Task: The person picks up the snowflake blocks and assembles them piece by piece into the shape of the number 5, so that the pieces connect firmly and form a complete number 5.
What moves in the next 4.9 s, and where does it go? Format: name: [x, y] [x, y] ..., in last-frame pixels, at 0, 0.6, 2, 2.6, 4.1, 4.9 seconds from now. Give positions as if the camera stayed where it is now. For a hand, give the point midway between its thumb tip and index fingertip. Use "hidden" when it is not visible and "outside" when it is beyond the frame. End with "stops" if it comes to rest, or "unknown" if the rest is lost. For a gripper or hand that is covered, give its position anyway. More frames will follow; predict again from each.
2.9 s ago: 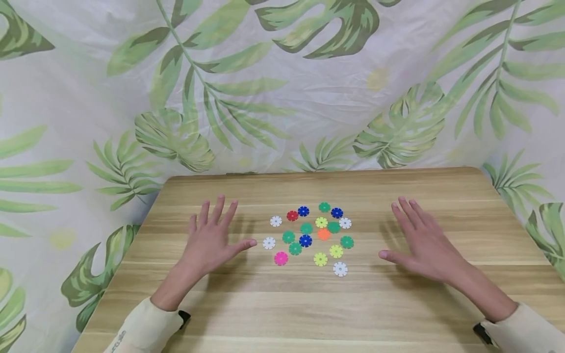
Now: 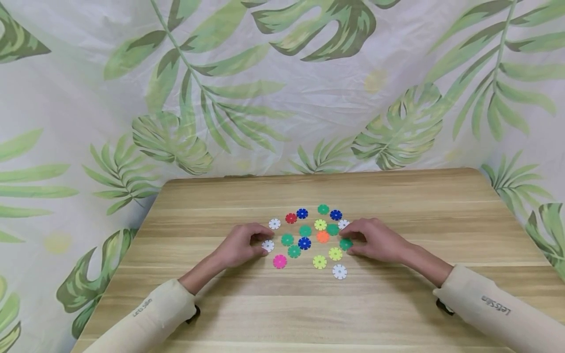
white snowflake block: [267, 245] [266, 245] [289, 211] [301, 202] [316, 201] [320, 201]
green snowflake block: [346, 244] [348, 244] [353, 207] [341, 202] [326, 199] [329, 200]
left hand: [262, 243] [262, 244] [280, 208] [291, 200] [304, 197] [307, 198]
right hand: [332, 242] [334, 242] [340, 206] [330, 201] [318, 200] [318, 203]

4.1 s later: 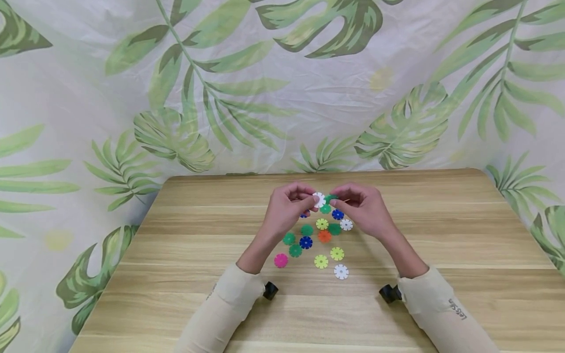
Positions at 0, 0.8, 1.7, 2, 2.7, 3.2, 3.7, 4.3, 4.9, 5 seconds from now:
white snowflake block: [319, 200] [322, 201] [326, 200] [326, 201] [328, 202] [335, 204] stops
green snowflake block: [329, 198] [332, 200] [336, 198] [337, 198] [342, 199] [350, 200] stops
left hand: [306, 196] [310, 198] [310, 197] [311, 198] [305, 197] [286, 204] [272, 211] [269, 216] stops
right hand: [320, 199] [321, 202] [324, 200] [322, 201] [323, 202] [329, 203] stops

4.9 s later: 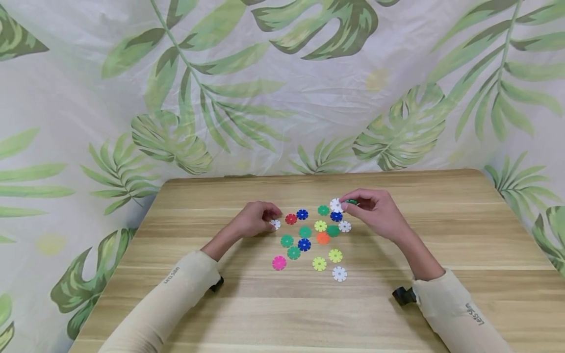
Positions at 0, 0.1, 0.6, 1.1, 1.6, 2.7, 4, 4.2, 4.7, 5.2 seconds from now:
white snowflake block: [336, 205] [336, 205] [336, 206] [335, 205] [332, 205] [331, 195] stops
green snowflake block: [351, 202] [351, 202] [351, 202] [350, 202] [347, 202] [346, 192] stops
white snowflake block: [275, 224] [275, 224] [274, 220] [280, 213] [288, 202] [310, 195] [315, 196] stops
left hand: [268, 222] [268, 222] [267, 219] [273, 213] [281, 202] [301, 193] [306, 195] stops
right hand: [330, 204] [330, 205] [330, 205] [330, 206] [325, 204] [325, 193] stops

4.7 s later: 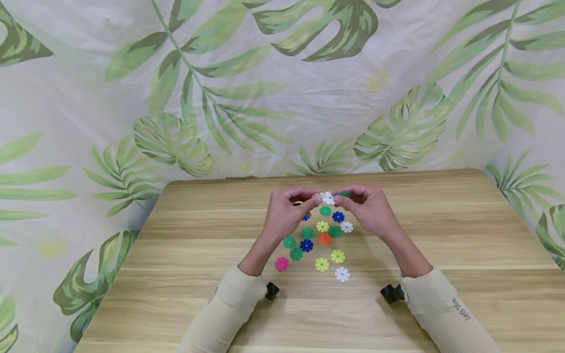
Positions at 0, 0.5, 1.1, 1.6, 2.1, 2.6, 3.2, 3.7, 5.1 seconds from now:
green snowflake block: [344, 194] [345, 194] [353, 200] [354, 199] [358, 199] [377, 196] [390, 195] stops
white snowflake block: [319, 197] [321, 196] [327, 202] [329, 201] [333, 201] [350, 197] [362, 195] stops
white snowflake block: [347, 227] [347, 227] [347, 227] [347, 227] [347, 227] [347, 227] [347, 227] [347, 227] [330, 216]
left hand: [310, 197] [308, 195] [315, 201] [315, 201] [314, 199] [321, 209] [331, 219] [339, 226] [323, 215]
right hand: [323, 197] [323, 196] [320, 200] [321, 199] [326, 198] [343, 195] [354, 193] stops

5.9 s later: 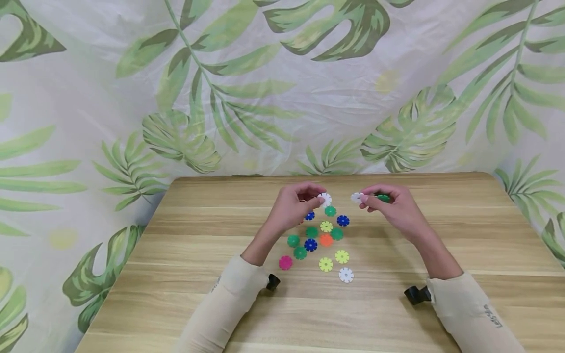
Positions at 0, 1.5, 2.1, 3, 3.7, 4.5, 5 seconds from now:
green snowflake block: [383, 198] [368, 201] [366, 201] [365, 204] [370, 202] stops
white snowflake block: [358, 198] [344, 202] [342, 201] [341, 201] [346, 199] [350, 202] [349, 203]
white snowflake block: [325, 199] [332, 204] [332, 201] [332, 203] [335, 200] [339, 205] [338, 205]
left hand: [314, 197] [321, 200] [321, 198] [321, 198] [322, 198] [325, 204] [325, 205]
right hand: [349, 196] [336, 202] stops

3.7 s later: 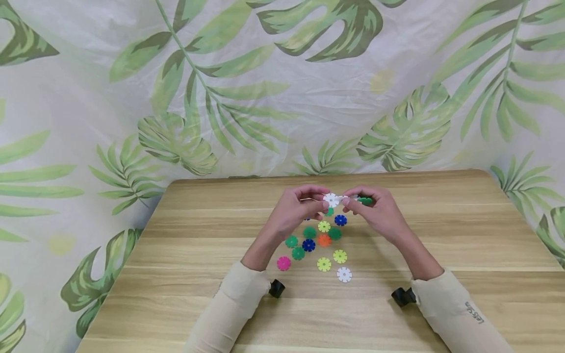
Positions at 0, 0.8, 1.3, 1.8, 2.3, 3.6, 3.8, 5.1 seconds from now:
green snowflake block: [366, 201] [369, 203] [369, 203] [372, 203] [376, 200] stops
white snowflake block: [343, 199] [346, 202] [346, 203] [349, 201] [352, 199] stops
white snowflake block: [331, 200] [335, 205] [334, 205] [337, 203] [341, 200] stops
white snowflake block: [344, 275] [344, 275] [344, 275] [344, 275] [344, 275] [345, 274] [345, 275] [337, 243]
left hand: [318, 198] [322, 204] [322, 205] [318, 208] [318, 221] [340, 274] [339, 275] [330, 241]

